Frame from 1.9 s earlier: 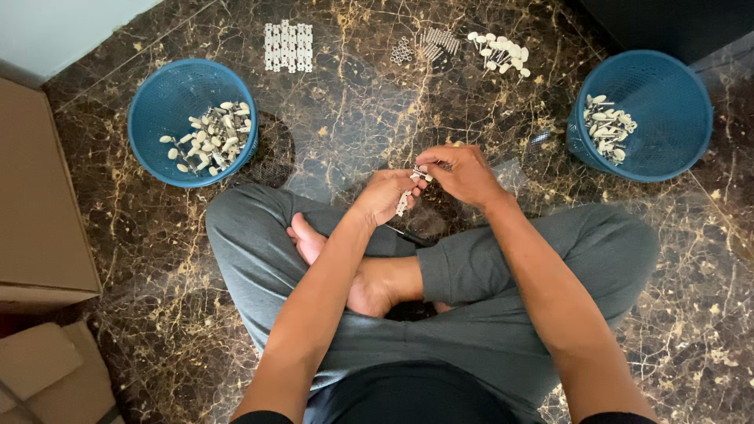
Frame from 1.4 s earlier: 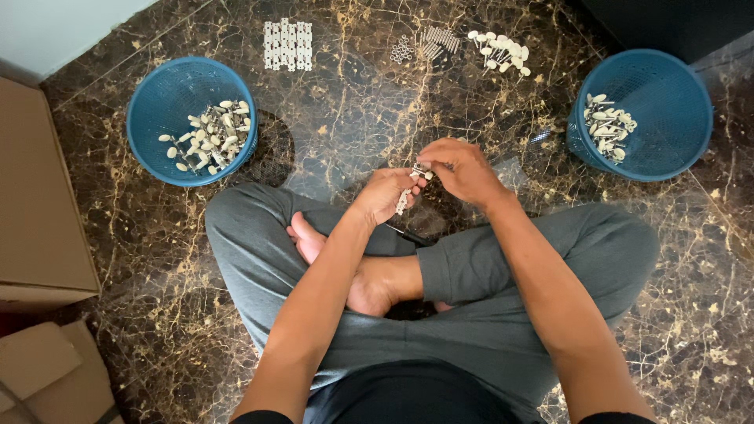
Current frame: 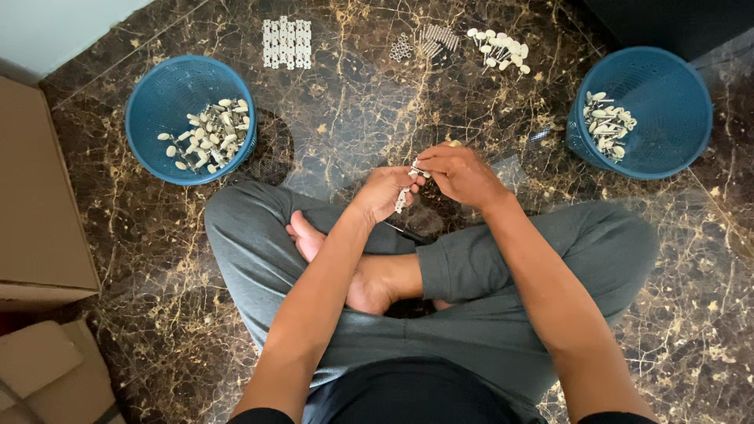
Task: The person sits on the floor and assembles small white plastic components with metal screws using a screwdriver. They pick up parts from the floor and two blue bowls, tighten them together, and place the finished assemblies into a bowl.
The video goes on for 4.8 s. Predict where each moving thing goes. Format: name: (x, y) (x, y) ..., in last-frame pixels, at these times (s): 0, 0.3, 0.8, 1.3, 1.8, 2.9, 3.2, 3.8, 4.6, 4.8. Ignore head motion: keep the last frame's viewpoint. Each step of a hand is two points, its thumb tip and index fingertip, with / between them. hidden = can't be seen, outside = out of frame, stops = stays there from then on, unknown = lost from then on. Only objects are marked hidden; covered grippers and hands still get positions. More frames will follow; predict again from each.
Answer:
white metal mounting plate assembly: (406, 187) (407, 188) (400, 175) (393, 172) (402, 182) (403, 184) (402, 184) (402, 175) (396, 167) (398, 166)
black-handled screwdriver: (405, 233) (405, 233) (405, 233) (426, 198) (447, 139) (453, 151) (453, 152) (447, 166) (435, 167) (437, 166)
left hand: (415, 176)/(420, 172) (417, 177)/(421, 173) (405, 166)/(409, 160) (399, 164)/(404, 159) (406, 171)/(411, 167) (411, 173)/(407, 167) (410, 173)/(410, 167) (406, 173)/(405, 166) (399, 166)/(392, 153) (401, 168)/(394, 155)
right hand: (427, 167)/(415, 168) (429, 160)/(415, 159) (417, 223)/(424, 217) (435, 214)/(442, 216) (462, 148)/(446, 148) (456, 153)/(445, 153) (454, 153)/(442, 160) (446, 169)/(446, 168) (442, 171)/(443, 174) (438, 169)/(442, 171)

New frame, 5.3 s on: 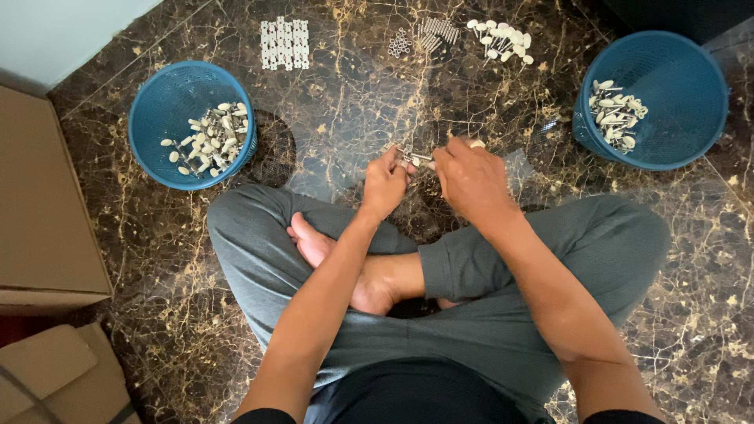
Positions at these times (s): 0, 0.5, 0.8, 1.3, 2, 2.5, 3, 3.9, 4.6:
white metal mounting plate assembly: (398, 165) (396, 161) (394, 158) stops
left hand: (402, 165)/(397, 150) (395, 161)/(390, 143) (393, 158)/(387, 139) (390, 158)/(384, 140) (390, 153)/(382, 133) (388, 156)/(381, 134) stops
right hand: (435, 161)/(443, 166) (441, 163)/(447, 174) (443, 164)/(446, 173) (428, 171)/(441, 151) (427, 166)/(440, 149) (434, 159)/(436, 168) (432, 159)/(431, 168) (432, 163)/(436, 167) (426, 170)/(431, 161)

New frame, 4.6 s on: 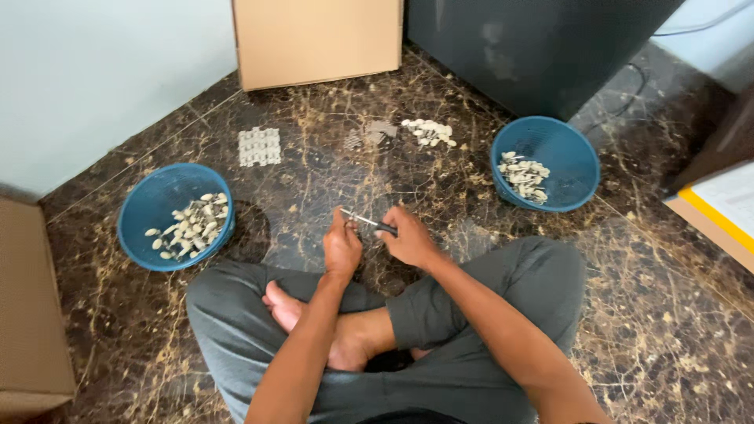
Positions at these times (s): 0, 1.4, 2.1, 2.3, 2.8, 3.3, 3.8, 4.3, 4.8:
white metal mounting plate assembly: (350, 224) (348, 223) (364, 216) (365, 212) (361, 206) (365, 208) (372, 209) (367, 214) (368, 214)
black-handled screwdriver: (378, 225) (389, 201) (394, 212) stops
metal tuning peg with white knob: (449, 141) (449, 141) (451, 139) (453, 149) (432, 157) (385, 208) (377, 213) (372, 217) (372, 220)
left hand: (348, 228)/(341, 210) (347, 222)/(342, 209) (363, 208)/(363, 197) (369, 213)/(360, 193) (366, 212)/(347, 189) (368, 215)/(370, 205) (372, 220)/(382, 217) (366, 214)/(375, 227) (363, 217)/(371, 222)
right hand: (381, 231)/(384, 223) (397, 214)/(400, 200) (447, 145)/(459, 137) (453, 151)/(456, 148) (431, 154)/(433, 153) (392, 211)/(393, 203) (383, 212)/(383, 208) (375, 218)/(372, 214) (376, 224)/(373, 219)

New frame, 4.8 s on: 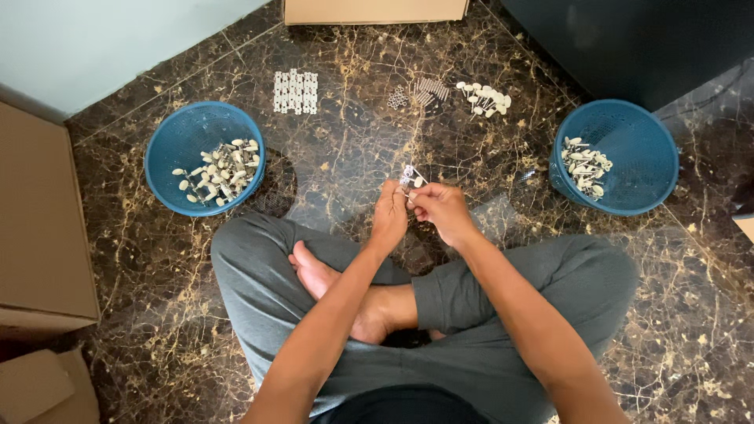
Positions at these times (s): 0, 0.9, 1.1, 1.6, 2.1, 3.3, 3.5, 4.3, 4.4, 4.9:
white metal mounting plate assembly: (403, 187) (402, 187) (391, 177) (394, 160) (394, 156) (410, 175) (409, 174) (401, 174) (403, 175) (395, 182)
metal tuning peg with white knob: (409, 196) (409, 196) (398, 183) (400, 157) (400, 151) (416, 180) (415, 180) (403, 180) stops
left hand: (398, 190)/(405, 195) (397, 194)/(406, 195) (386, 181)/(397, 194) (391, 164)/(400, 158) (395, 160)/(400, 152) (410, 182)/(413, 168) (407, 182)/(413, 169) (398, 184)/(396, 168) (399, 185)/(400, 168) (404, 191)/(393, 176)
right hand: (411, 199)/(408, 194) (415, 194)/(416, 205) (429, 172)/(424, 179) (449, 100)/(454, 89) (443, 107)/(449, 101) (418, 172)/(423, 171) (412, 173)/(417, 170) (404, 168)/(400, 169) (401, 171)/(398, 172) (396, 181)/(396, 176)

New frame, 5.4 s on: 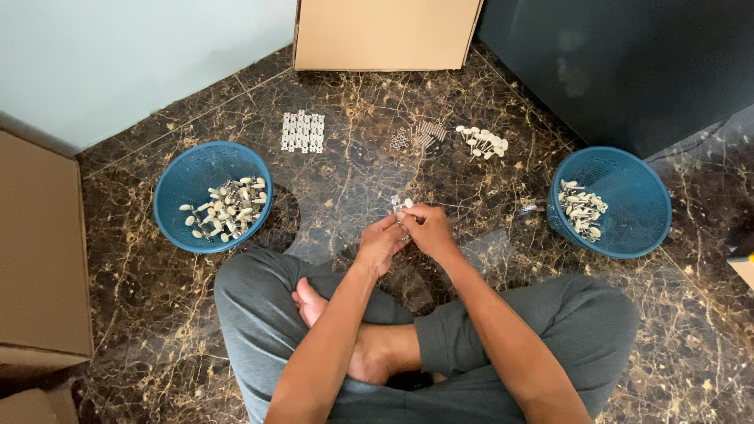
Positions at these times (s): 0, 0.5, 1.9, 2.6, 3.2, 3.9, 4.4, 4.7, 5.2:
white metal mounting plate assembly: (399, 218) (391, 211) (386, 207) (392, 210) (397, 215) stops
left hand: (409, 228)/(401, 213) (402, 219)/(397, 209) (392, 211)/(386, 204) (401, 211)/(396, 207) (402, 219)/(401, 213) (407, 217)/(402, 210) (406, 221)/(399, 212) stops
right hand: (398, 217)/(399, 211) (410, 176)/(411, 165) (410, 164)/(412, 164) (394, 207)/(388, 204) (396, 214)/(391, 206) (399, 215)/(395, 206) stops

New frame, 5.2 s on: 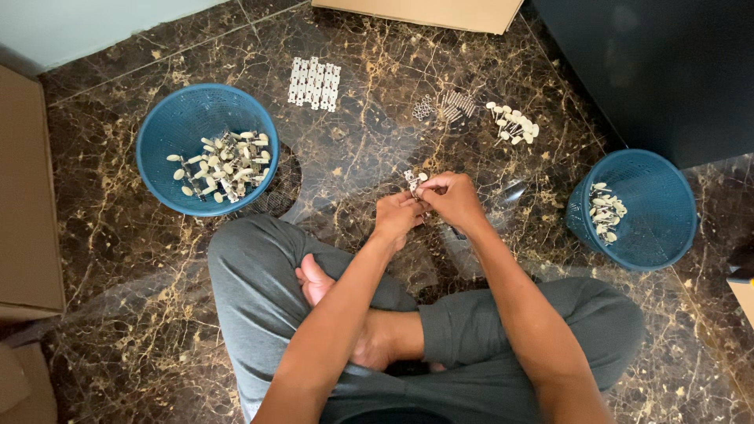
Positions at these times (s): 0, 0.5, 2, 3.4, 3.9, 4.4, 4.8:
white metal mounting plate assembly: (416, 193) (417, 195) (412, 195) (403, 187) stops
black-handled screwdriver: (452, 226) (452, 226) (449, 189) (448, 200) (439, 199) (439, 205) (442, 209)
metal tuning peg with white knob: hidden (425, 193) (420, 196) (414, 188) stops
left hand: (430, 204)/(423, 192) (428, 201)/(421, 193) (421, 204)/(418, 195) (413, 198)/(407, 188) (410, 195)/(404, 180) (411, 191)/(402, 177) (411, 192)/(395, 178)
right hand: (420, 195)/(419, 188) (455, 186)/(457, 185) (450, 195)/(442, 189) (441, 202)/(446, 202) (437, 205)/(431, 208) (432, 215)/(436, 202) (438, 214)/(443, 206)

